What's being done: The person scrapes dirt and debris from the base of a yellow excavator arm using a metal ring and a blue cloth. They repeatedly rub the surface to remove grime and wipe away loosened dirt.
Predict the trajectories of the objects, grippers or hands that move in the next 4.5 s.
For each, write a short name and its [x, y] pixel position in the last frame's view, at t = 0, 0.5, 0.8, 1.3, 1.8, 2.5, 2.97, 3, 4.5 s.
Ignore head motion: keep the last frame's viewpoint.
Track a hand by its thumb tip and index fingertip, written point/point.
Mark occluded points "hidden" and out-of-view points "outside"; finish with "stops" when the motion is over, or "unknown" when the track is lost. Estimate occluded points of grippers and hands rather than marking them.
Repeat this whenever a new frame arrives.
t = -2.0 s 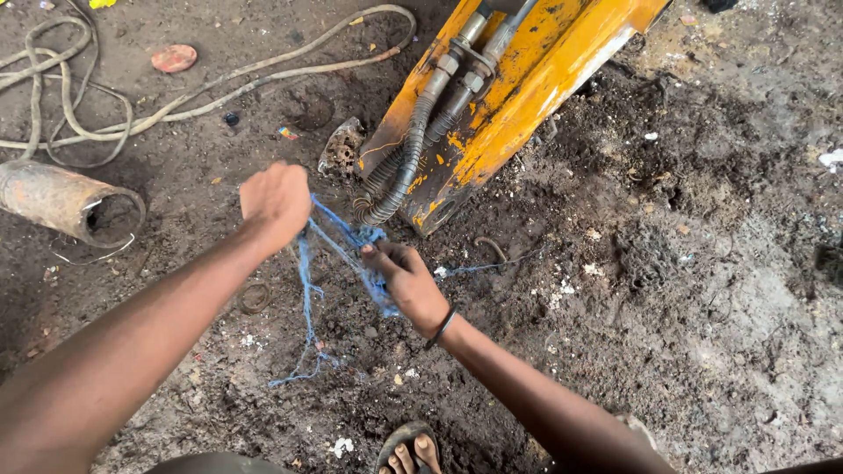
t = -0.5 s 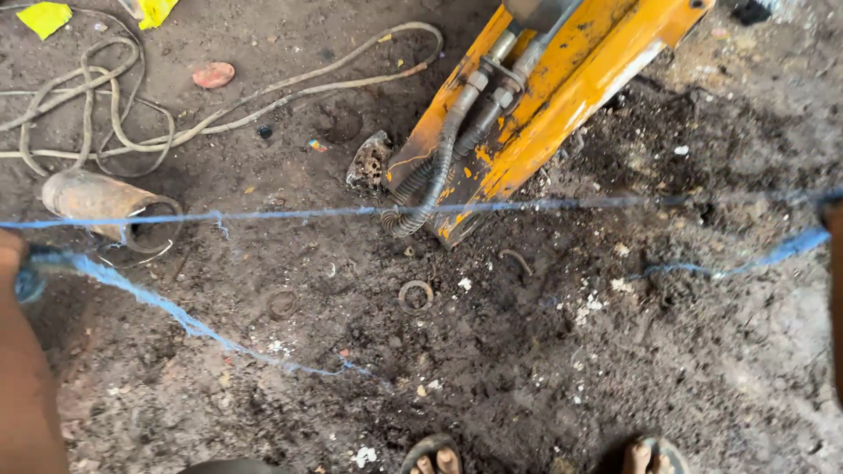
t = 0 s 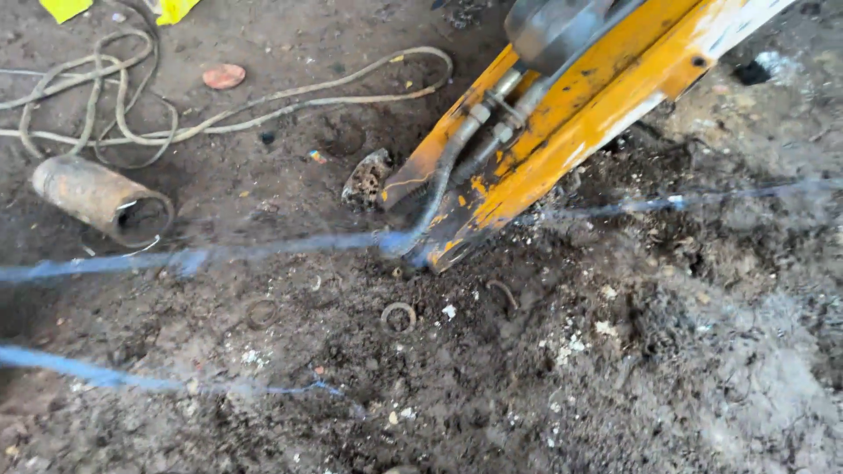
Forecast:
large frayed blue cloth: [155, 285] [282, 322] [355, 343] [343, 405] [402, 312] [361, 293] [321, 267] [319, 267] [164, 292]
small blue cloth wad: [655, 283] [565, 274] [522, 271] [491, 259] [453, 282] [445, 289] [346, 303] [336, 306] [538, 217]
right hand: [701, 90]/[720, 92] [692, 160]/[709, 137] [533, 264]/[515, 249] [513, 246]/[492, 244] [460, 272]/[445, 265] [433, 283]/[437, 272] [354, 341]/[345, 342] [344, 341]/[339, 345] [550, 204]/[545, 211]

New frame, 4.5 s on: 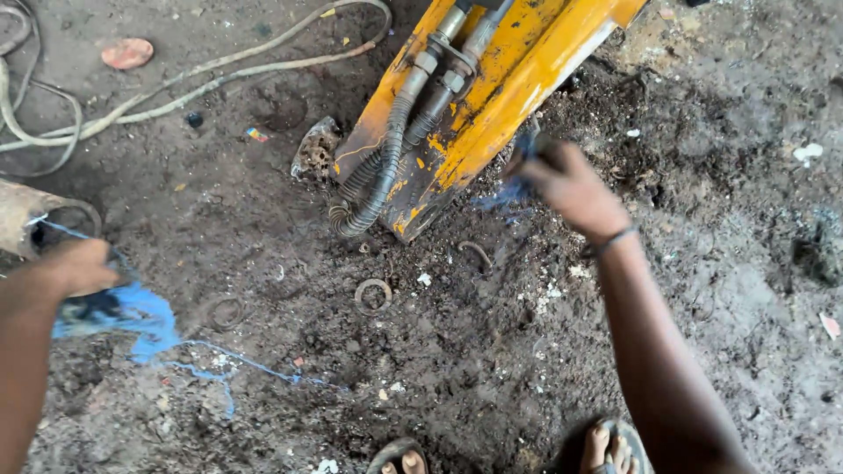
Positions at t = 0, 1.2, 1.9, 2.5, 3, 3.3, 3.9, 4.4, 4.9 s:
large frayed blue cloth: [125, 313] [155, 328] [209, 342] [342, 286] [371, 239] [372, 238] [374, 229] stops
small blue cloth wad: [516, 182] [532, 209] [463, 256] [454, 249] [437, 242] [439, 221] [409, 236] [443, 212] hidden
left hand: [118, 285]/[99, 275] [146, 293]/[138, 283] [241, 320]/[241, 318] [405, 211]/[425, 170] [391, 204]/[366, 153] [390, 209]/[355, 163] [390, 204]/[355, 169] [392, 203]/[358, 172] [395, 202]/[360, 164]
right hand: [528, 166]/[523, 174] [539, 220]/[533, 209] [462, 232]/[459, 236] [462, 244]/[458, 240] [446, 250]/[441, 240] [443, 220]/[447, 217] [407, 241]/[411, 230] [454, 218]/[452, 213] [402, 241]/[406, 238]

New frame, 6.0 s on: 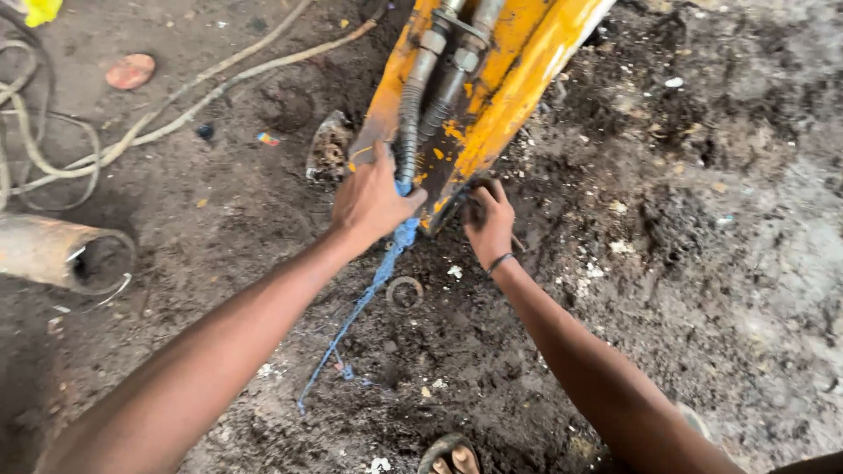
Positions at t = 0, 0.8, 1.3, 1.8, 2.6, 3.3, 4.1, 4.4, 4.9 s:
small blue cloth wad: hidden [490, 227] [478, 201] hidden hidden hidden hidden hidden [449, 219]
left hand: [420, 194]/[374, 143] [421, 196]/[372, 144] [422, 195]/[376, 145] [424, 192]/[383, 149] [421, 194]/[375, 158] [423, 188]/[399, 204] [422, 192]/[400, 218] [417, 190]/[394, 217] [418, 194]/[391, 214]
right hand: [469, 204]/[465, 195] [500, 219]/[495, 219] [474, 205]/[477, 194] [454, 227]/[460, 218] [462, 215]/[459, 203] [458, 214]/[453, 194] [440, 225]/[438, 212] [431, 223]/[429, 218] [456, 221]/[450, 220]

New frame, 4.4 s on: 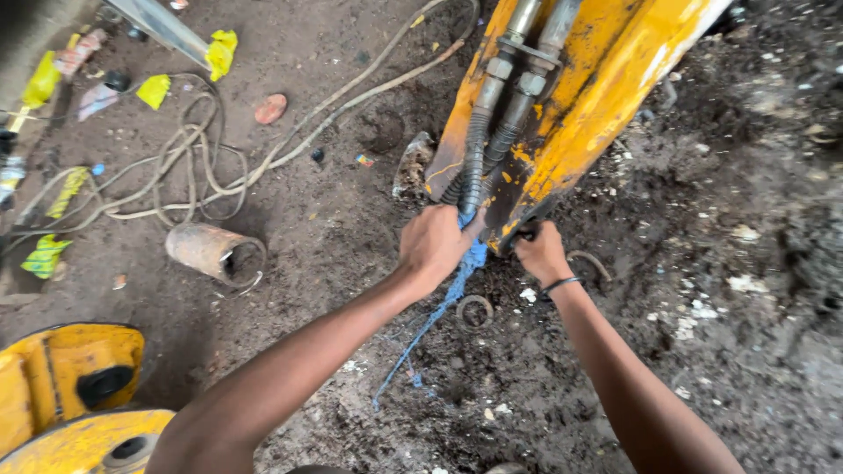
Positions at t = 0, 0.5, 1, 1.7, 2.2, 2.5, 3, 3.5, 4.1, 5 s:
small blue cloth wad: hidden [532, 242] [632, 237] [562, 262] [550, 243] [540, 234] hidden hidden hidden hidden
right hand: [519, 241]/[518, 236] [539, 245]/[533, 243] [646, 234]/[646, 228] [577, 265]/[566, 250] [561, 253]/[557, 242] [542, 238]/[548, 229] [552, 232]/[556, 232] [540, 247]/[537, 239] [552, 260]/[542, 230] [532, 244]/[526, 242]

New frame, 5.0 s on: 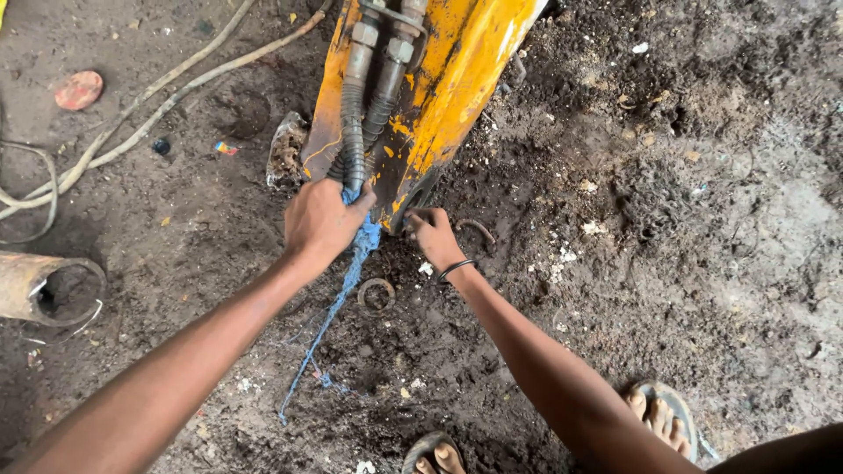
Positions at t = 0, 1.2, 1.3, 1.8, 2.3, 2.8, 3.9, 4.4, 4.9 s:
small blue cloth wad: hidden hidden hidden hidden hidden hidden [417, 216] [419, 236] [436, 232]
right hand: [412, 213]/[407, 213] [408, 220]/[402, 223] [410, 219]/[406, 220] [441, 198]/[442, 205] [432, 229]/[415, 199] [438, 221]/[425, 192] [431, 216]/[437, 225] [437, 237]/[425, 222] [457, 239]/[447, 229]

